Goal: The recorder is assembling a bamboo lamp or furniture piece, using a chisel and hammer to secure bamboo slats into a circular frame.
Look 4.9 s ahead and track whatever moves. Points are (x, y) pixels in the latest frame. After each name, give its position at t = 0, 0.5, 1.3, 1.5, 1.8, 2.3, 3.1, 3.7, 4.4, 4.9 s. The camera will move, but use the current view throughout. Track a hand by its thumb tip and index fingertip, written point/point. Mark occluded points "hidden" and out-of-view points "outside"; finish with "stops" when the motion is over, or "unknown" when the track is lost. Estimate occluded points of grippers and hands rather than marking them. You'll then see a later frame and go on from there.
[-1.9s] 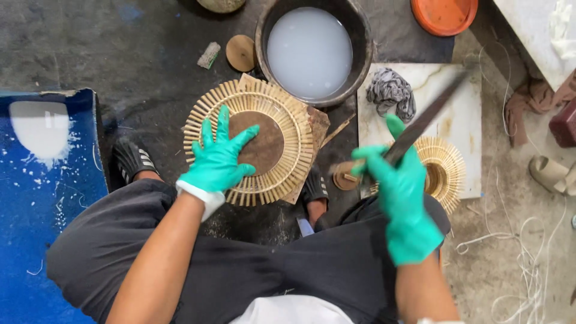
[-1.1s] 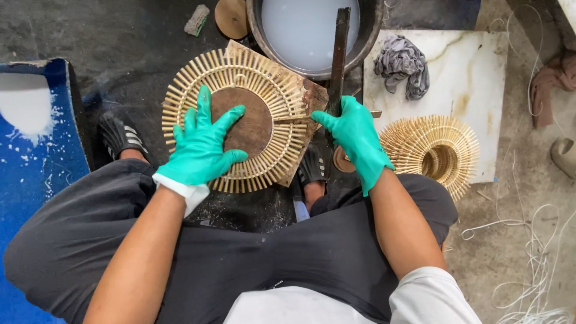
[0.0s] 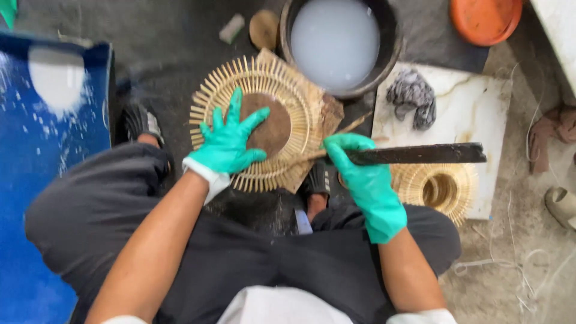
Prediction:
long dark metal file: (400, 155) (378, 91) (373, 100) (437, 168) (413, 199) (386, 209) (379, 206) (398, 131) (364, 108) (355, 107)
flat wooden stick chisel: (320, 154) (338, 131) (340, 138) (343, 162) (325, 181) (308, 186) (320, 179) (345, 140) (337, 136) (334, 126)
left hand: (264, 160)/(266, 113) (269, 158)/(262, 110) (267, 158)/(266, 110) (268, 162)/(268, 113) (268, 161)/(270, 114) (266, 157)/(272, 113) (256, 162)/(275, 122) (268, 161)/(268, 110) (255, 159)/(270, 115) (268, 156)/(264, 100)
right hand: (332, 146)/(333, 139) (339, 126)/(350, 128) (338, 137)/(352, 141) (359, 148)/(359, 141) (331, 174)/(327, 165) (314, 179)/(310, 168) (334, 178)/(329, 165) (356, 138)/(356, 135) (334, 131)/(342, 136) (333, 124)/(342, 126)

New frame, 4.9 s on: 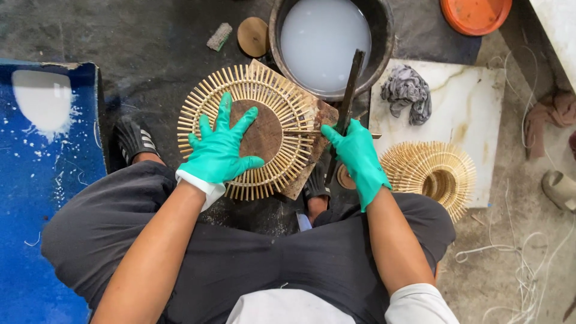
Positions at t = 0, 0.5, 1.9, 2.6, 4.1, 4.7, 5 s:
long dark metal file: (345, 112) (338, 211) (351, 99) (342, 195) (330, 215) (376, 130) (345, 105)
flat wooden stick chisel: (326, 133) (315, 204) (331, 124) (322, 194) (313, 207) (343, 127) (332, 128)
left hand: (263, 168)/(255, 114) (263, 168)/(252, 113) (258, 169)/(259, 118) (259, 169)/(258, 118) (262, 169)/(254, 118) (263, 159)/(242, 109) (256, 164)/(253, 115)
right hand: (325, 131)/(334, 132) (330, 189)/(324, 171) (327, 124)/(366, 83) (338, 175)/(333, 159) (330, 187)/(328, 171) (351, 132)/(371, 113) (325, 127)/(343, 115)

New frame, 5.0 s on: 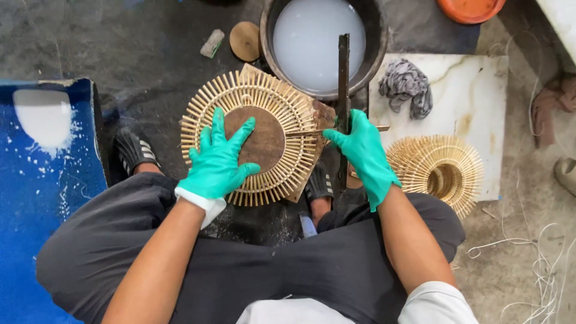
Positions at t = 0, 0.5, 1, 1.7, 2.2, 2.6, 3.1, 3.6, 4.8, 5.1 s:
long dark metal file: (343, 108) (350, 113) (337, 114) (332, 109) (331, 99) (330, 111) (330, 109) (336, 100) (334, 109) (336, 112)
left hand: (257, 171)/(252, 123) (257, 174)/(249, 129) (261, 168)/(246, 117) (261, 171)/(244, 119) (262, 173)/(240, 121) (257, 172)/(244, 119) (260, 172)/(247, 119) (263, 170)/(247, 118) (261, 169)/(251, 120) (259, 167)/(255, 116)
right hand: (324, 131)/(342, 118) (331, 131)/(341, 123) (324, 135)/(336, 124) (321, 129)/(335, 117) (323, 124)/(337, 111) (321, 131)/(333, 123) (320, 129)/(332, 118) (325, 125)/(338, 112) (324, 130)/(336, 119) (324, 133)/(335, 128)

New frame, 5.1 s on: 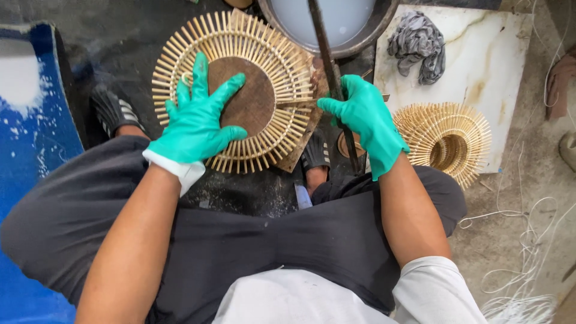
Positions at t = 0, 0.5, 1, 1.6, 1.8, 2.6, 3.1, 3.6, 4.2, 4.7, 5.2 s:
spoked bamboo ring with wooden center disc: (233, 93) (233, 96) (226, 100) (229, 105) (231, 105) (235, 102) (233, 99) (232, 96) stops
long dark metal file: (333, 79) (335, 74) (393, 187) (366, 204) (362, 201) (399, 134) (346, 81) (419, 91) (360, 116) (353, 87) (402, 121)
flat wooden stick chisel: (326, 102) (328, 98) (305, 158) (282, 178) (285, 172) (316, 136) (322, 112) (327, 115) (327, 130) (320, 118) (321, 125)
left hand: (245, 138)/(242, 80) (250, 139)/(243, 81) (251, 142)/(243, 85) (250, 146)/(249, 88) (248, 146)/(250, 90) (244, 142)/(255, 94) (250, 145)/(249, 85) (251, 140)/(247, 82) (251, 135)/(234, 72) (252, 130)/(226, 71) (249, 128)/(219, 64)
right hand: (319, 103)/(332, 97) (323, 98)/(336, 89) (324, 161)/(324, 141) (297, 172)/(294, 158) (301, 173)/(298, 158) (331, 135)/(336, 120) (316, 106)/(330, 108) (335, 117)/(339, 111) (329, 126)/(340, 134) (321, 114)/(343, 112) (330, 123)/(330, 115)

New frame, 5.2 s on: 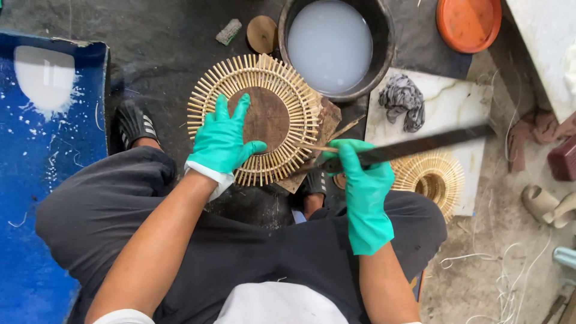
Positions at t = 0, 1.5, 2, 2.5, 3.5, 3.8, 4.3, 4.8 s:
spoked bamboo ring with wooden center disc: (253, 120) (250, 104) (335, 85) (377, 80) (260, 106) (263, 108) (267, 110) (268, 105)
long dark metal file: (400, 148) (303, 89) (356, 82) (362, 116) (377, 192) (350, 201) (345, 192) (345, 188)
flat wooden stick chisel: (331, 149) hidden hidden hidden (372, 136) (332, 191) (329, 181) (328, 178)
left hand: (264, 150)/(244, 94) (200, 100)/(199, 108) (320, 96)/(329, 84) (367, 86)/(358, 54) (282, 126)/(266, 71) (291, 130)/(278, 71) (284, 138)/(294, 78) (293, 130)/(288, 73)
right hand: (340, 148)/(339, 142) (294, 117)/(299, 115) (348, 101)/(333, 88) unknown

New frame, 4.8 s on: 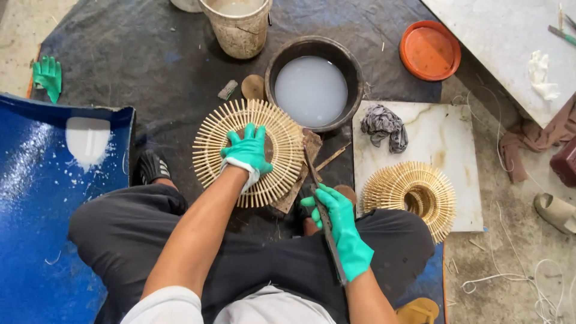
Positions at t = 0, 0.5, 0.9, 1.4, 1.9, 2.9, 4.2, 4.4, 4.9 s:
left hand: (271, 170)/(262, 127) (268, 176)/(268, 132) (270, 171)/(270, 136) (268, 174)/(272, 139) (271, 168)/(265, 131) (271, 174)/(272, 140) (270, 175)/(269, 134) (270, 174)/(267, 134) (267, 170)/(256, 127)

